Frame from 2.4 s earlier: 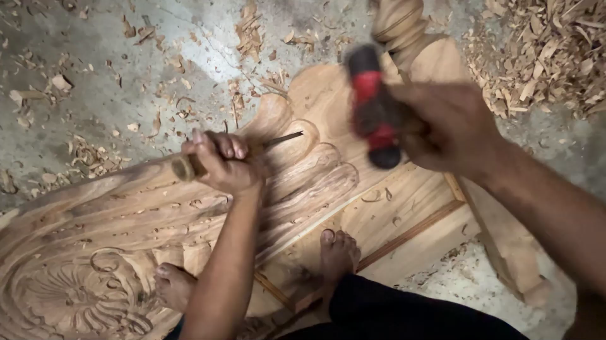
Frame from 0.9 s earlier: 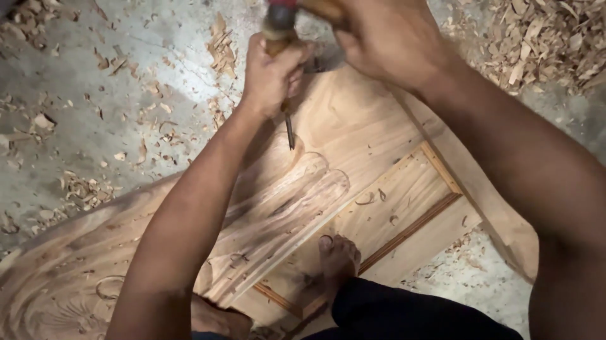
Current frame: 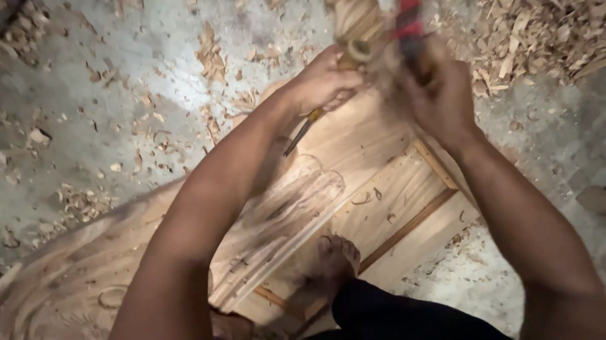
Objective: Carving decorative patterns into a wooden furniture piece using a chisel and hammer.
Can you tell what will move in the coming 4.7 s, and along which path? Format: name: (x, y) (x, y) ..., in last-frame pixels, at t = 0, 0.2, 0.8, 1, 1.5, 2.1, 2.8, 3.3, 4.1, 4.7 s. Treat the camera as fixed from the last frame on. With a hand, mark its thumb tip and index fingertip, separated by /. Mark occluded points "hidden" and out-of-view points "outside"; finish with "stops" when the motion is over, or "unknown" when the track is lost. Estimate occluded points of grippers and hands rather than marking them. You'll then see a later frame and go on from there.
red and black ball-peen hammer with wooden handle: (419, 57) (407, 70) (519, 84) (419, 101) (478, 109) (455, 126) (405, 124) (426, 148) (423, 180) (423, 188)
wooden-handled carving chisel: (320, 110) (325, 114) (371, 95) (372, 99) (376, 104) (377, 119) (363, 113) (397, 119) (394, 183) (388, 193)
left hand: (368, 79)/(366, 84) (377, 94)/(371, 98) (404, 100)/(398, 90) (403, 107)/(392, 99) (396, 112)/(386, 109) (395, 132)/(388, 127) (378, 125)/(370, 117) (422, 135)/(405, 134) (398, 212)/(388, 191) (385, 222)/(385, 206)
right hand: (406, 66)/(408, 55) (400, 88)/(402, 71) (471, 83)/(479, 82) (412, 112)/(421, 108) (452, 103)/(460, 107) (429, 121)/(436, 119) (397, 134)/(401, 122) (408, 149)/(414, 136) (401, 184)/(412, 172) (408, 186)/(411, 184)

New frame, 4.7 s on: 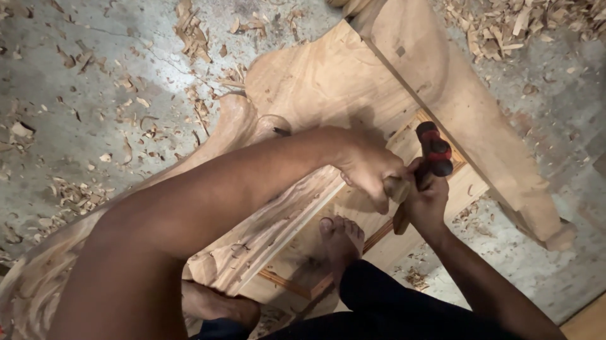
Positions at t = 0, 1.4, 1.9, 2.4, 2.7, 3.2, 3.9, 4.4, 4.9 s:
red and black ball-peen hammer with wooden handle: (423, 174) (427, 177) (430, 140) (428, 92) (407, 73) (415, 28) (348, 16) (377, 17) (357, 21)
wooden-handled carving chisel: (386, 182) (396, 143) (385, 115) (374, 83) (356, 71) (320, 43) (290, 58) (288, 67) (305, 52)
left hand: (383, 213)/(383, 195) (398, 169)/(398, 155) (398, 131)/(391, 125) (382, 89)/(380, 87) (374, 71)/(370, 71) (341, 37)/(341, 35) (314, 28)/(309, 34) (316, 29)/(312, 23) (329, 44)/(327, 36)
right hand: (408, 171)/(411, 170) (409, 166)/(414, 168) (414, 137)/(421, 130) (422, 90)/(424, 85) (391, 84)/(391, 58) (377, 44)/(372, 26) (342, 39)/(349, 27) outside (354, 47)/(340, 11)

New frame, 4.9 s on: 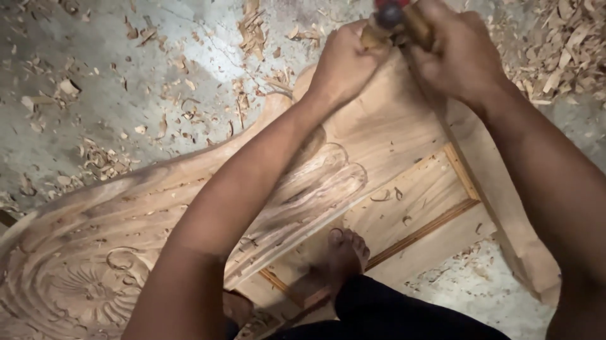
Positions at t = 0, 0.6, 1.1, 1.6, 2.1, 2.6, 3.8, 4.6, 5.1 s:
red and black ball-peen hammer with wooden handle: (417, 26) (436, 47) (430, 63) (420, 125) (396, 138) (400, 137) (128, 125) (120, 16) hidden
wooden-handled carving chisel: (360, 49) (378, 60) (379, 66) (276, 115) (246, 117) (187, 116) hidden (194, 82) (220, 45)
left hand: (386, 44)/(384, 37) (402, 57)/(390, 54) (402, 67)/(394, 61) (352, 101)/(345, 92) (265, 123)/(280, 103) (104, 96)/(115, 93) (140, 117)/(143, 103) (131, 18)/(139, 35) outside
right hand: (408, 52)/(401, 15) (415, 56)/(432, 53) (414, 70)/(428, 70) (407, 128)/(419, 124) (391, 143)/(397, 131) (392, 140)/(398, 129) (131, 103)/(156, 103) (154, 19)/(99, 1) unknown

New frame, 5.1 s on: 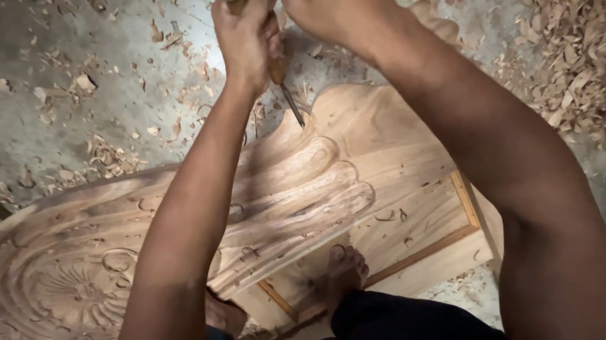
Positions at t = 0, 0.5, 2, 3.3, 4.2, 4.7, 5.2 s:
red and black ball-peen hammer with wooden handle: hidden hidden (497, 90) (446, 124) (429, 96) (447, 130) (452, 178)
wooden-handled carving chisel: (275, 68) (311, 66) (417, 59) (413, 102) (392, 82) (413, 96) (425, 176)
left hand: outside/(262, 10) outside/(334, 9) (438, 79)/(421, 82) (427, 111)/(415, 113) (401, 91)/(397, 88) (437, 113)/(434, 105) (426, 203)/(420, 184)

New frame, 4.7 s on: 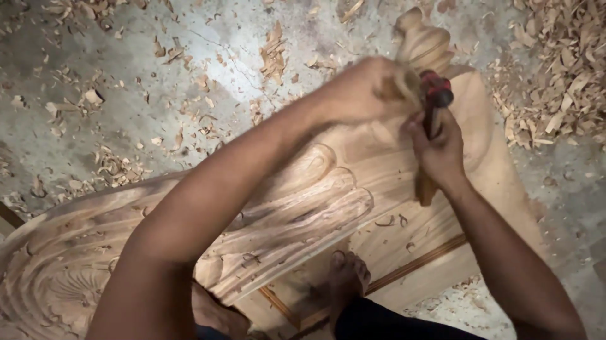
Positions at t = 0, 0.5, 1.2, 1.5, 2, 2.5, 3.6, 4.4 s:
red and black ball-peen hammer with wooden handle: (431, 121) (441, 169) (473, 149) (462, 126) (460, 58) (409, 30) hidden (374, 13)
wooden-handled carving chisel: (388, 89) (409, 168) (414, 127) (409, 104) (386, 62) (353, 33) (309, 64) (314, 67)
left hand: (411, 104)/(410, 97) (409, 195)/(405, 176) (415, 147)/(409, 137) (416, 124)/(410, 119) (397, 73)/(393, 71) (367, 31)/(363, 35) (337, 13)/(329, 24) (344, 27)/(343, 23)
right hand: (413, 124)/(418, 113) (425, 166)/(428, 164) (439, 143)/(442, 147) (437, 122)/(446, 117) (426, 65)/(444, 72) (404, 34)/(410, 28) outside/(378, 20) (374, 20)/(378, 13)

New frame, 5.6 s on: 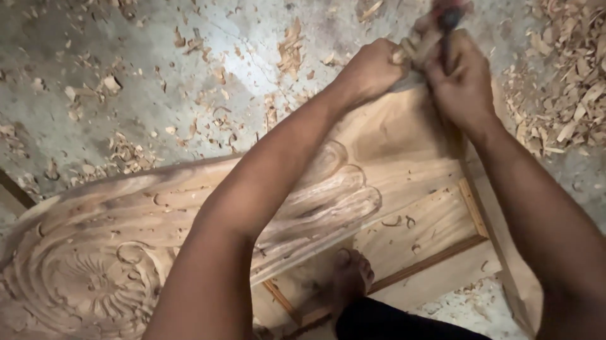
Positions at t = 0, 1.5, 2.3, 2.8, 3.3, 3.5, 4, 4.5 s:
red and black ball-peen hammer with wooden handle: (448, 52) (402, 162) (401, 151) (397, 150) (376, 172) (376, 178) (350, 164) (369, 130)
wooden-handled carving chisel: (390, 60) (220, 98) (170, 235) (199, 244) (186, 273) (182, 272) (182, 250) (209, 222)
left hand: (403, 68)/(401, 70) (258, 83)/(253, 72) (222, 215)/(216, 183) (252, 245)/(266, 214) (237, 256)/(236, 228) (233, 258)/(235, 230) (198, 242)/(184, 227) (163, 210)/(171, 212)
right hand: (424, 68)/(431, 60) (401, 169)/(405, 159) (395, 158)/(401, 151) (390, 154)/(397, 147) (359, 190)/(350, 169) (298, 247)/(277, 239) (324, 195)/(316, 182) (358, 154)/(365, 136)

